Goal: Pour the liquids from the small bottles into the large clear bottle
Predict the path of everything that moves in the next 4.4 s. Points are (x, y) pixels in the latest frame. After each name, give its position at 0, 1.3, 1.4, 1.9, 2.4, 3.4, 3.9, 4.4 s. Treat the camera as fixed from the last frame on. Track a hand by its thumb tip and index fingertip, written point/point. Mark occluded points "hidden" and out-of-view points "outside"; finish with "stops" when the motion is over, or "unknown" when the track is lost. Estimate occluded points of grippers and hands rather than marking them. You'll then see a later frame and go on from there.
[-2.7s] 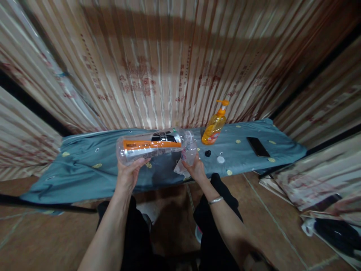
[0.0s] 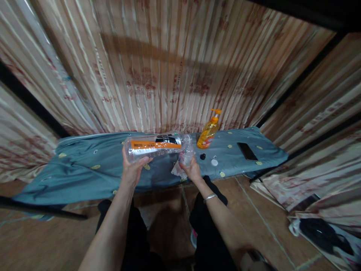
left hand: (149, 157)/(131, 140) (150, 158)/(133, 141) (149, 158)/(132, 142) (149, 158)/(134, 143) (149, 159)/(133, 143) (149, 157)/(137, 142) (149, 156)/(137, 142) (148, 157)/(139, 147)

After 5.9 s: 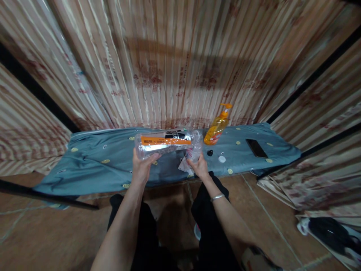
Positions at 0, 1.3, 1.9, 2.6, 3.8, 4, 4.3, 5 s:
left hand: (159, 153)/(146, 145) (158, 153)/(145, 143) (158, 152)/(147, 144) (157, 151)/(146, 140) stops

